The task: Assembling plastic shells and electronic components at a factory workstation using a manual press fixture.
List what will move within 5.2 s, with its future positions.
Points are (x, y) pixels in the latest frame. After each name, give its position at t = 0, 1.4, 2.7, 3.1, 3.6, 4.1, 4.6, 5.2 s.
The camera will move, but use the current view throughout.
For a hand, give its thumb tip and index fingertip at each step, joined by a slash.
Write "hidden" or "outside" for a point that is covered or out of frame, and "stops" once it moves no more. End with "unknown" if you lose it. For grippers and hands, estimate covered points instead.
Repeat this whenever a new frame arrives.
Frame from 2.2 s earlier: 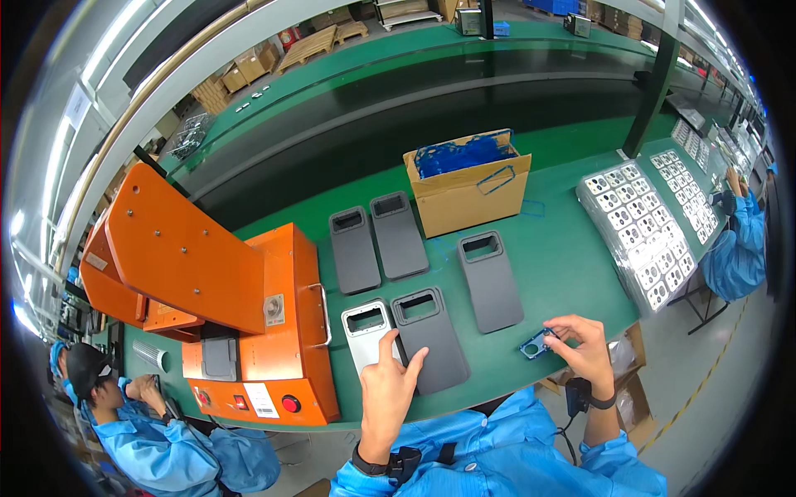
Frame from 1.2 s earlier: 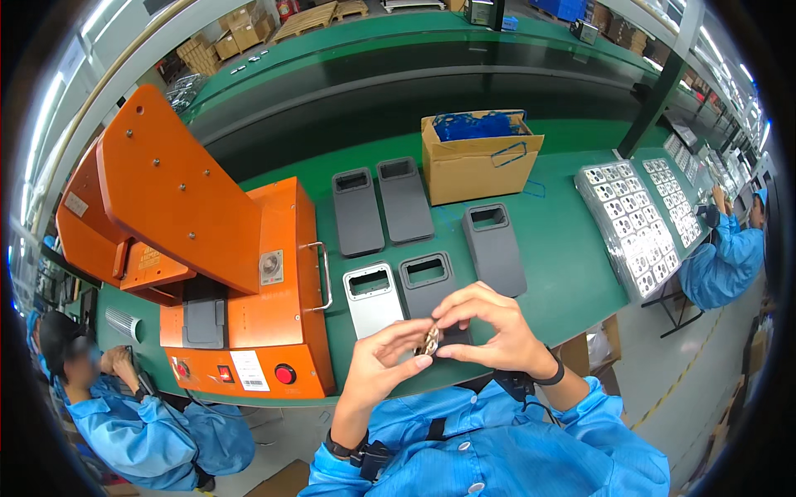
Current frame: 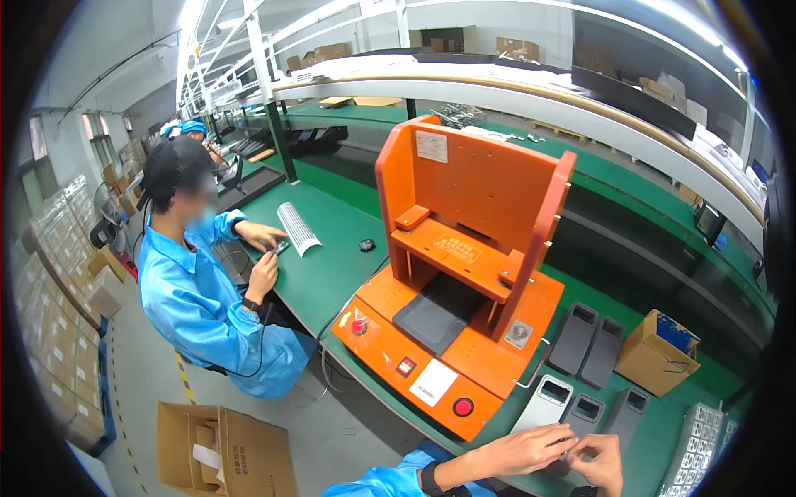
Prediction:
silver metal camera plate: hidden (554, 421) (585, 456) (591, 474) (593, 475) (589, 474) (624, 467) (611, 464)
dark gray phone shell with silver inside: (580, 422) (580, 422) (580, 422) (580, 422) (580, 422) (582, 430) (622, 460) (609, 470)
left hand: (551, 457)/(570, 440) (538, 426)/(552, 385) (569, 466)/(585, 418) (574, 487)/(590, 459) (570, 437)/(573, 408) (576, 437)/(581, 406) (592, 484)/(620, 450) (580, 495)/(608, 462)
right hand: (567, 458)/(571, 455) (723, 348)/(726, 347) (568, 471)/(592, 460) (569, 482)/(599, 471) (574, 485)/(603, 471) (570, 486)/(600, 470) (629, 485)/(621, 458) (625, 485)/(600, 451)

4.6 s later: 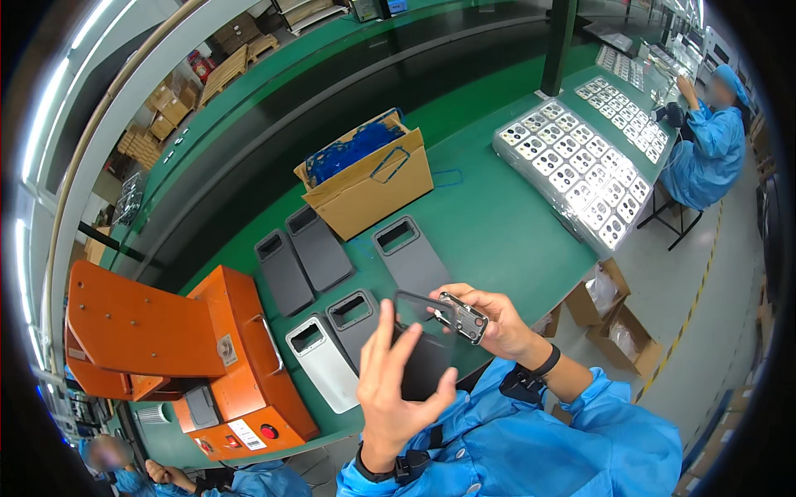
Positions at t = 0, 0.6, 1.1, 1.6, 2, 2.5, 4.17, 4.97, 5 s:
silver metal camera plate: (460, 318) (438, 334) (438, 342) stops
dark gray phone shell with silver inside: (420, 345) (431, 358) (432, 368) stops
left hand: (444, 371)/(415, 327) (455, 381)/(425, 344) (453, 390)/(424, 352) (454, 390)/(431, 355) (450, 393)/(432, 358) (452, 391)/(434, 357) stops
right hand: (494, 329)/(449, 308) (477, 346)/(420, 322) (473, 352)/(421, 334) (472, 348)/(421, 337) (475, 352)/(421, 332) (461, 351)/(420, 330) (465, 351)/(419, 324) stops

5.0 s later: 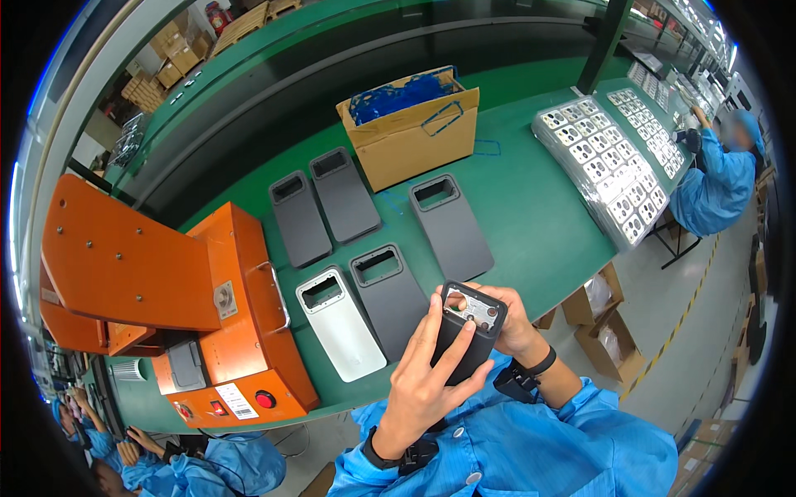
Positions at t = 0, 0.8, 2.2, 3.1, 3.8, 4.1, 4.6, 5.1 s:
silver metal camera plate: (471, 308) (474, 313) (465, 312) (463, 312) (466, 316) (459, 313) (459, 321) (460, 320)
dark gray phone shell with silver inside: (466, 333) (468, 336) (458, 338) (456, 339) (444, 340) (448, 340) (451, 347) (453, 346)
left hand: (485, 361)/(472, 323) (485, 364)/(478, 326) (478, 365)/(469, 325) (470, 366)/(464, 327) (459, 377)/(447, 329) (467, 372)/(450, 332) (469, 377)/(454, 338) (470, 378)/(457, 337)
right hand: (511, 320)/(453, 293) (496, 324)/(458, 303) (476, 326)/(450, 308) (507, 315)/(451, 305) (497, 327)/(455, 311) (497, 328)/(447, 306) (494, 341)/(443, 310) (487, 328)/(442, 316)

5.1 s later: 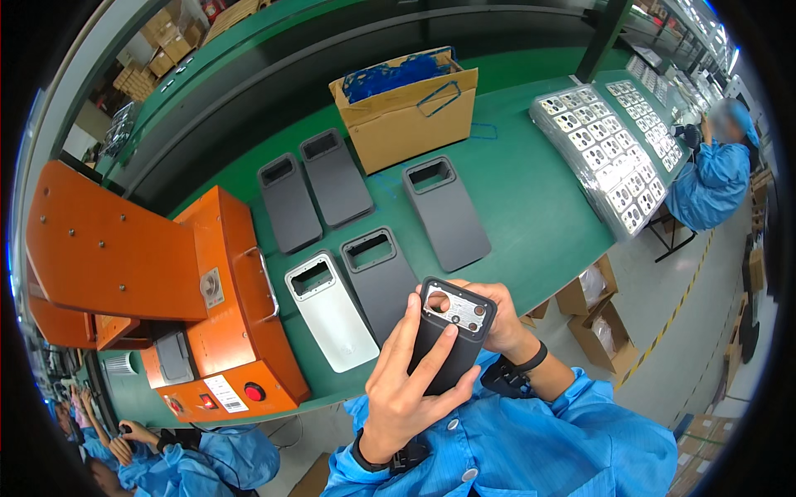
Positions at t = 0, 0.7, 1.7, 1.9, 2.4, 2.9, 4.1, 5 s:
silver metal camera plate: (456, 308) (455, 307) (451, 317) (444, 312) (415, 317) (413, 326) (403, 343) (360, 335)
dark gray phone shell with silver inside: (449, 335) (447, 335) (441, 340) (436, 335) (409, 353) (409, 365) (405, 383) (350, 384)
left hand: (467, 369)/(454, 326) (467, 366)/(457, 324) (441, 371)/(446, 334) (441, 364)/(442, 329) (423, 334)/(415, 318) (418, 345)/(415, 329) (395, 331)/(399, 337) (316, 397)/(386, 390)
right hand: (485, 317)/(438, 304) (492, 322)/(444, 298) (478, 307)/(442, 300) (478, 299)/(445, 297) (440, 300)/(434, 299) (432, 316)/(446, 334) (405, 330)/(433, 335) (390, 318)/(403, 344)

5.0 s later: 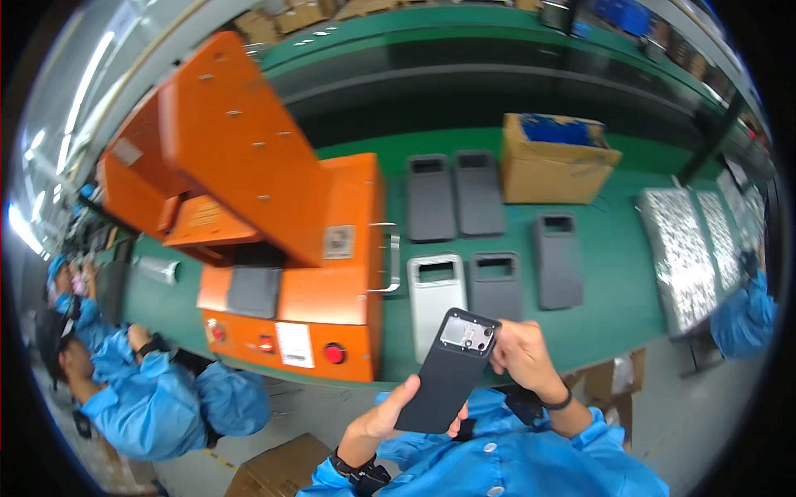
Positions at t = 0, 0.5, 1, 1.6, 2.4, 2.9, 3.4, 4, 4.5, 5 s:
silver metal camera plate: (468, 333) (255, 246) hidden hidden hidden hidden hidden hidden hidden hidden
dark gray phone shell with silver inside: (448, 372) (254, 278) (264, 268) (261, 273) (252, 285) stops
dark gray phone shell with silver inside: (558, 261) (558, 261) (558, 261) (558, 261) (558, 261) (558, 261) (560, 259) (500, 303) (557, 278) (567, 285)
silver metal camera plate: hidden hidden hidden hidden hidden hidden hidden hidden (667, 259) (679, 270)
left hand: (407, 374)/(464, 390) (274, 292)/(239, 283) (281, 274)/(256, 273) (280, 290)/(260, 288) (245, 359)/(222, 338) (441, 380)/(445, 365) (480, 375)/(486, 363) (485, 330)/(484, 310) (518, 298)/(538, 267) (533, 327)/(541, 285)
right hand: (501, 326)/(493, 354) (500, 360)/(502, 368) (497, 364)/(501, 365) (417, 405)/(423, 390) (356, 385)/(330, 355) (542, 323)/(541, 268) (560, 313)/(549, 237) (625, 286)/(636, 276) (656, 264)/(669, 262) (668, 264)/(677, 260)

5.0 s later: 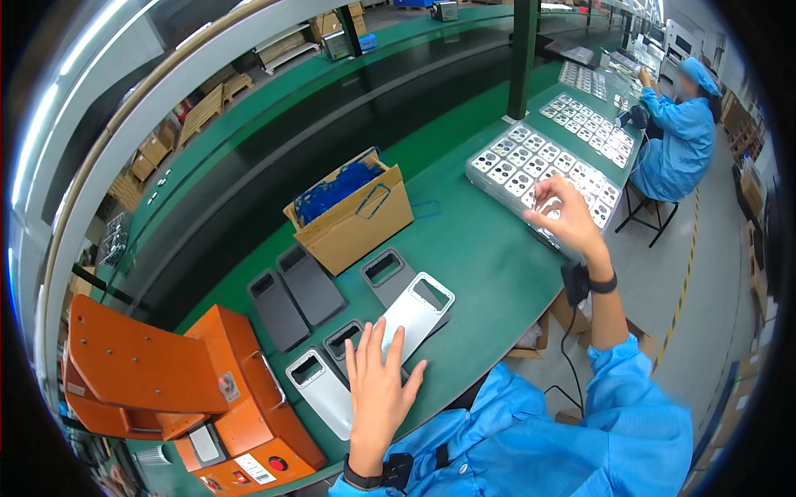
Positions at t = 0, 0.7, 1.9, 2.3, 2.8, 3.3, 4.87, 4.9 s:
dark gray phone shell with silver inside: (412, 319) (396, 328) stops
silver metal camera plate: (545, 205) (367, 406) (361, 403) (369, 408) (386, 418) (377, 426) (420, 388) (419, 390)
blue adhesive backing film: hidden hidden (361, 405) (372, 410) (373, 393) (379, 170) hidden hidden
left hand: (418, 364)/(396, 329) (381, 430)/(351, 383) (348, 409)/(345, 370) (359, 411)/(360, 374) (373, 423)/(386, 385) (362, 433)/(376, 390) (425, 402)/(401, 365) (423, 401)/(404, 363)
right hand: (527, 211)/(537, 199) (390, 396)/(384, 369) (396, 414)/(391, 410) (399, 412)/(390, 416) (382, 377)/(379, 368) (376, 170)/(375, 164) (440, 384)/(429, 372) (440, 384)/(428, 374)

